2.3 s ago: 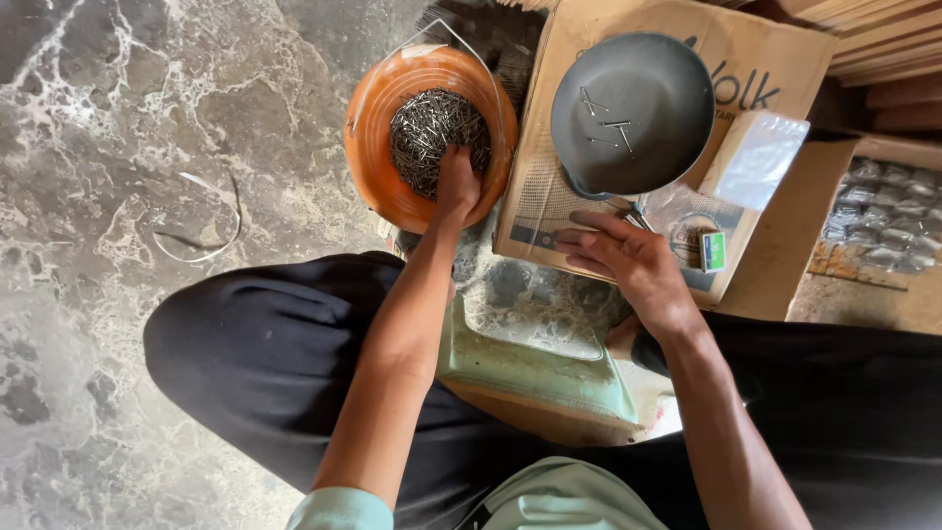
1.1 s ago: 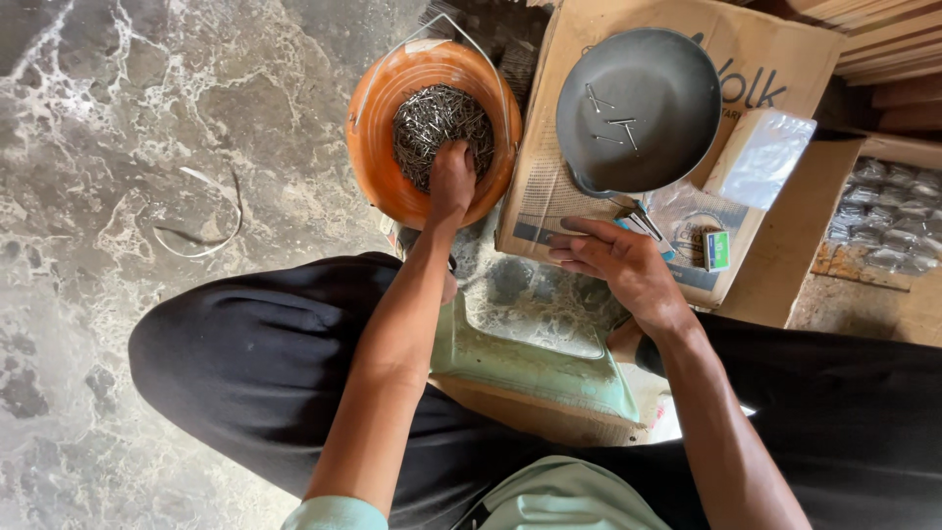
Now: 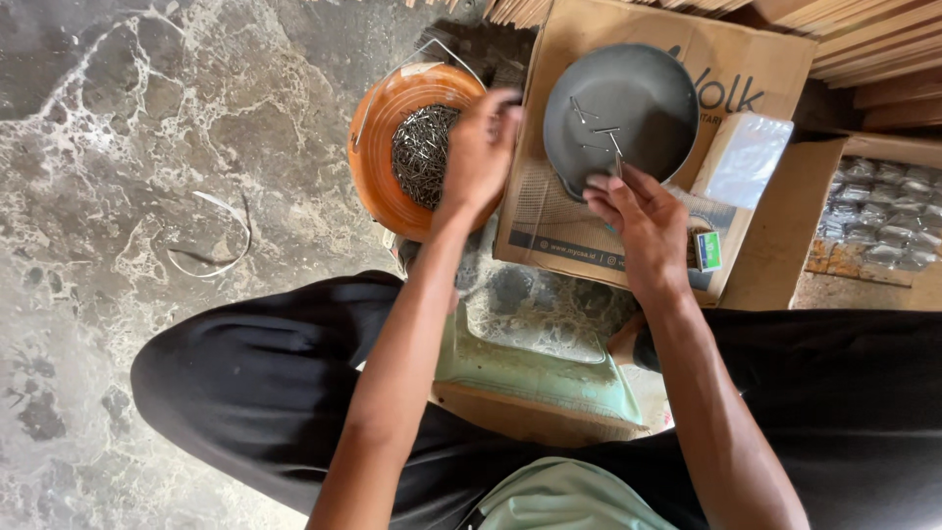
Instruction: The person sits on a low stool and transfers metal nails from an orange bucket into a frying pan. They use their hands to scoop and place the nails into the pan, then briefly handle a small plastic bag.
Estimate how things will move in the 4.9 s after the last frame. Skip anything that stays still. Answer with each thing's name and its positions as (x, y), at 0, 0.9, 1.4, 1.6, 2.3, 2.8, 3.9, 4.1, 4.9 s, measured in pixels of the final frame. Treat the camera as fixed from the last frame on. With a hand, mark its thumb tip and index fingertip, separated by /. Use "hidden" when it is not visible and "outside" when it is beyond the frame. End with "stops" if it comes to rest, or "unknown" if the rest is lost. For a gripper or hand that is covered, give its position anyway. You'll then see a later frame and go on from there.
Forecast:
left hand: (516, 113)/(520, 92) (475, 191)/(476, 175) (479, 196)/(476, 186) (470, 185)/(465, 174) (476, 179)/(475, 165) (474, 160)/(478, 161) (460, 174)/(460, 153) (463, 189)/(462, 171) (478, 192)/(478, 182)
right hand: (616, 181)/(614, 164) (554, 233)/(544, 218) (561, 236)/(550, 218) (559, 237)/(548, 219) (556, 238)/(547, 220) (545, 231)/(536, 214) (608, 197)/(647, 154) (580, 210)/(584, 171) (556, 221)/(550, 201)

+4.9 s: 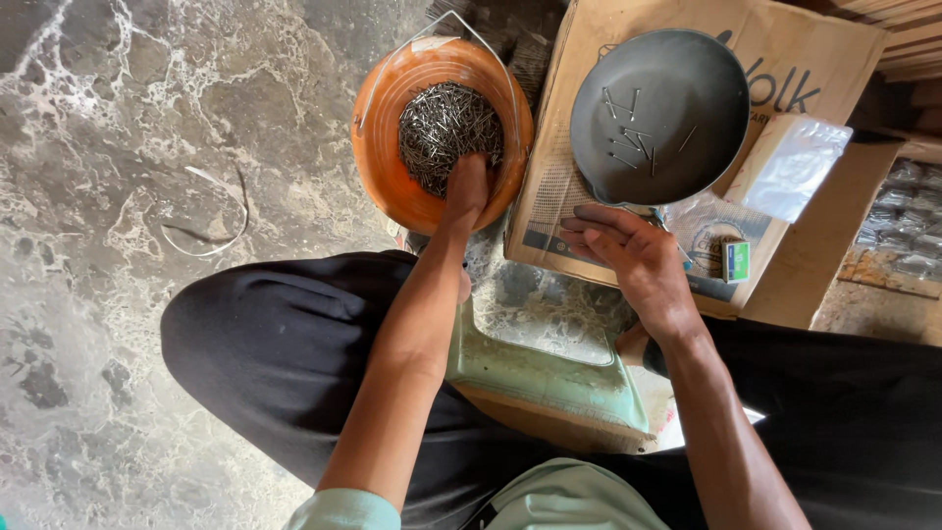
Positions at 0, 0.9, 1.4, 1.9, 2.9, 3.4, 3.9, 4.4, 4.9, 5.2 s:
small bunch of metal nails: hidden hidden (616, 181) (649, 185) hidden hidden hidden hidden hidden hidden
small bunch of metal nails: hidden hidden hidden hidden hidden hidden (571, 121) (656, 185) hidden hidden
left hand: (492, 177)/(492, 165) (487, 168)/(482, 156) (600, 187)/(610, 184) (523, 140)/(533, 119) (493, 184)/(497, 171) (481, 163)/(482, 147) (568, 129)/(566, 114) (596, 142)/(598, 131) (475, 187)/(482, 161) (476, 194)/(478, 181)
right hand: (585, 233)/(578, 208) (584, 239)/(574, 217) (628, 194)/(640, 160) (676, 187)/(658, 177) (601, 225)/(591, 194) (607, 225)/(598, 197) (632, 199)/(629, 171) (668, 190)/(656, 177) (604, 226)/(595, 196) (596, 223)/(586, 202)

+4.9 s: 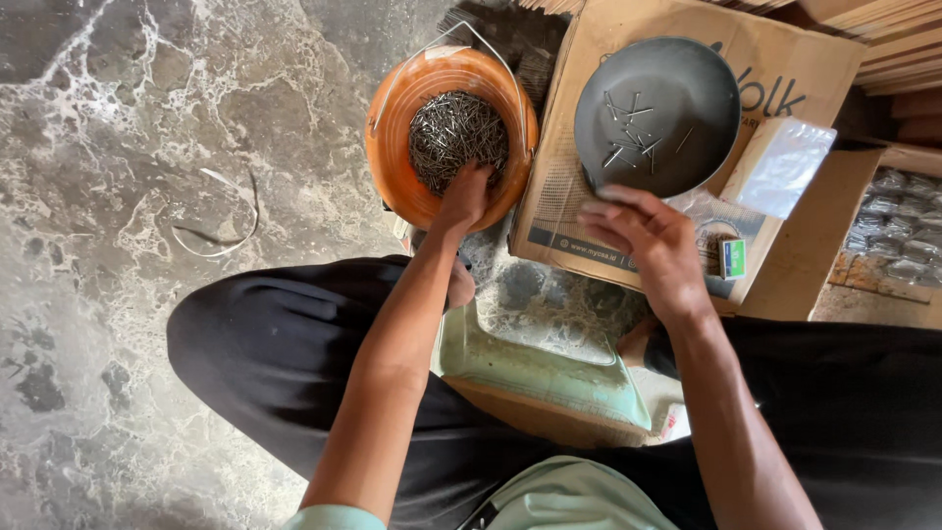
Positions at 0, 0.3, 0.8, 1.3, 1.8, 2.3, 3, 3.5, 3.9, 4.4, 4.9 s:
small bunch of metal nails: hidden hidden hidden hidden (560, 154) (645, 174) hidden hidden hidden hidden hidden
left hand: (483, 190)/(490, 166) (482, 199)/(484, 186) (484, 200)/(487, 186) (485, 165)/(479, 164) (567, 144)/(562, 149) (645, 175)/(645, 180) (504, 93)/(507, 96) (488, 187)/(486, 178) (488, 186)/(488, 177) (484, 169)/(483, 149) (626, 170)/(626, 165)
right hand: (610, 213)/(601, 186) (602, 212)/(592, 194) (603, 214)/(593, 196) (611, 217)/(601, 198) (618, 212)/(612, 177) (641, 189)/(620, 174) (659, 170)/(661, 154) (621, 202)/(617, 174) (610, 208)/(605, 182) (608, 212)/(603, 187) (631, 194)/(615, 163)

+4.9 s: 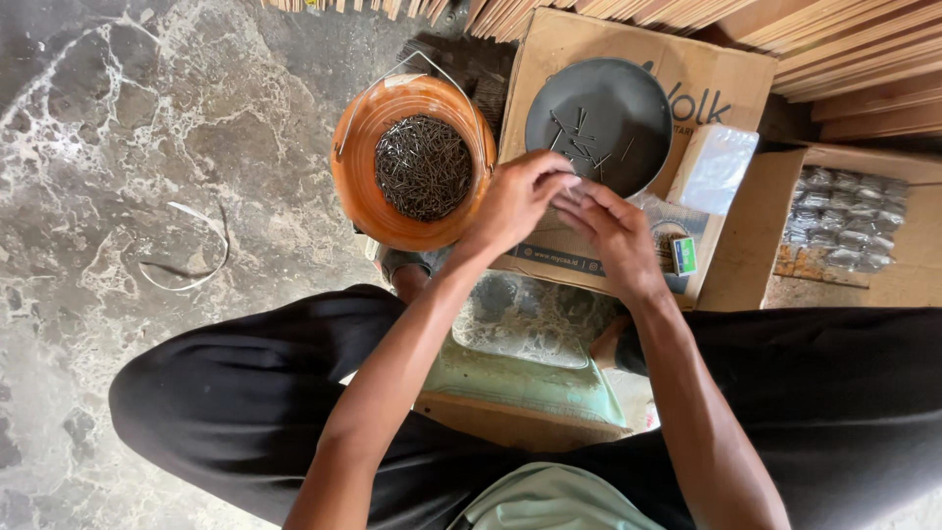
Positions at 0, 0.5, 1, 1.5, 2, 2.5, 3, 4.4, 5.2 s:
small bunch of metal nails: (573, 184) (598, 165) hidden hidden hidden hidden hidden hidden hidden
left hand: (573, 181)/(574, 177) (472, 123)/(478, 132) (450, 199)/(444, 174) (455, 201)/(449, 180) (457, 193)/(454, 182) (450, 199)/(452, 190) (443, 182)/(443, 175) (435, 188)/(430, 175) (464, 192)/(454, 180)
right hand: (579, 202)/(564, 175) (594, 182)/(598, 171) (568, 212)/(562, 191) (560, 219)/(551, 200) (555, 224)/(547, 205) (555, 221)/(548, 203) (554, 221)/(545, 203) (594, 201)/(584, 187) (564, 225)/(552, 210)

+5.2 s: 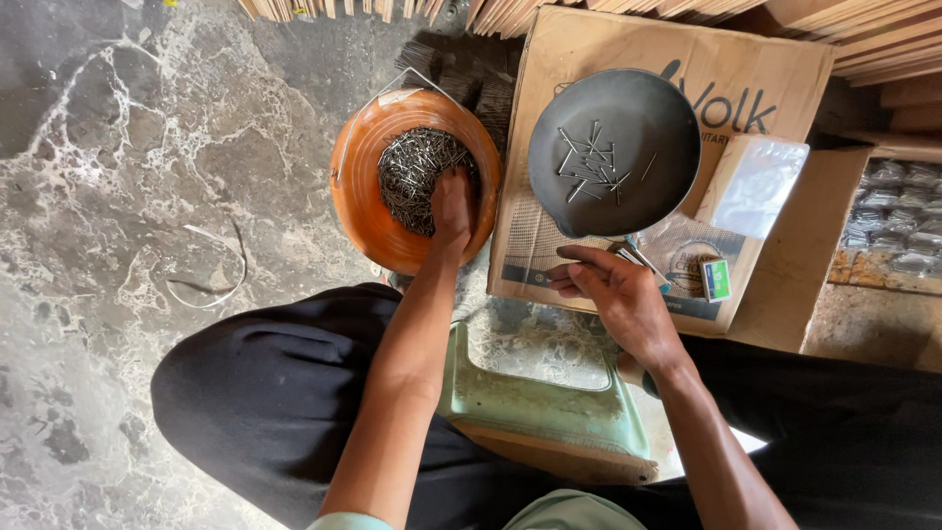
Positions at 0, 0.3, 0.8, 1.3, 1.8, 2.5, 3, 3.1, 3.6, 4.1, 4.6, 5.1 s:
small bunch of metal nails: hidden hidden (515, 188) (628, 224) hidden hidden hidden hidden hidden hidden hidden hidden
small bunch of metal nails: hidden hidden hidden hidden hidden hidden hidden (435, 180) (609, 223) (589, 201) hidden hidden
left hand: (477, 199)/(466, 188) (463, 187)/(456, 185) (516, 198)/(516, 190) (500, 193)/(506, 190) (456, 204)/(449, 191) (464, 193)/(463, 199) (447, 190)/(446, 190) (445, 182)/(449, 183) (611, 238)/(613, 237) (446, 207)/(449, 200) (472, 224)/(471, 209) (474, 223)/(482, 216)
right hand: (573, 270)/(560, 250) (575, 272)/(562, 252) (575, 260)/(575, 230) (638, 227)/(617, 217) (591, 257)/(581, 234) (582, 258)/(571, 239) (588, 265)/(578, 242) (587, 266)/(575, 242) (626, 221)/(605, 218) (621, 240)/(624, 213) (585, 259)/(577, 230) (582, 261)/(574, 234)

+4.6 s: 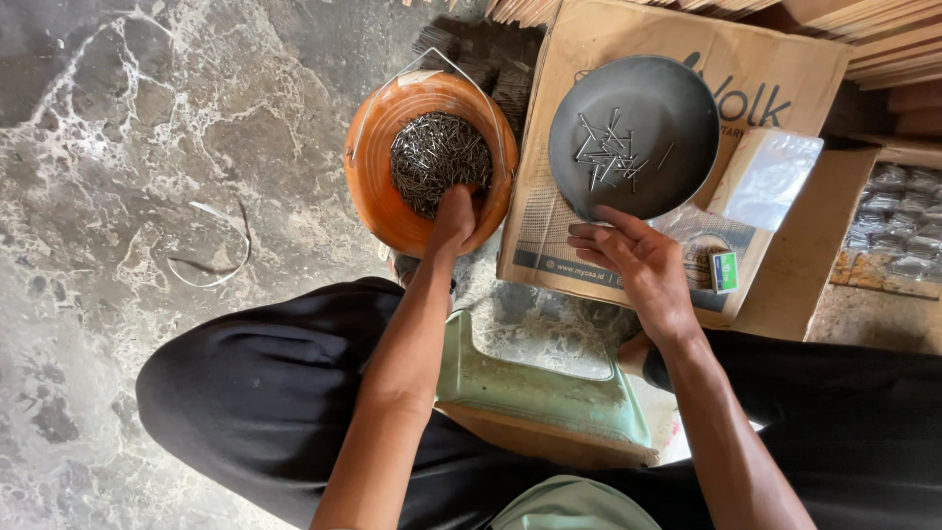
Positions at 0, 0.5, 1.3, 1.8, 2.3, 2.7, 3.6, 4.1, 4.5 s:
small bunch of metal nails: hidden hidden hidden hidden (456, 178) (605, 183) hidden hidden hidden
left hand: (482, 208)/(480, 193) (483, 207)/(491, 201) (485, 214)/(487, 198) (474, 213)/(469, 202) (467, 185)/(464, 177) (602, 197)/(607, 183) (468, 213)/(469, 187) (466, 222)/(466, 206) (463, 221)/(467, 213)
right hand: (602, 235)/(594, 207) (599, 236)/(591, 212) (597, 238)/(589, 215) (599, 238)/(590, 215) (600, 243)/(592, 217) (613, 212)/(591, 196) (620, 228)/(615, 197) (602, 235)/(594, 210) (599, 238)/(591, 213)

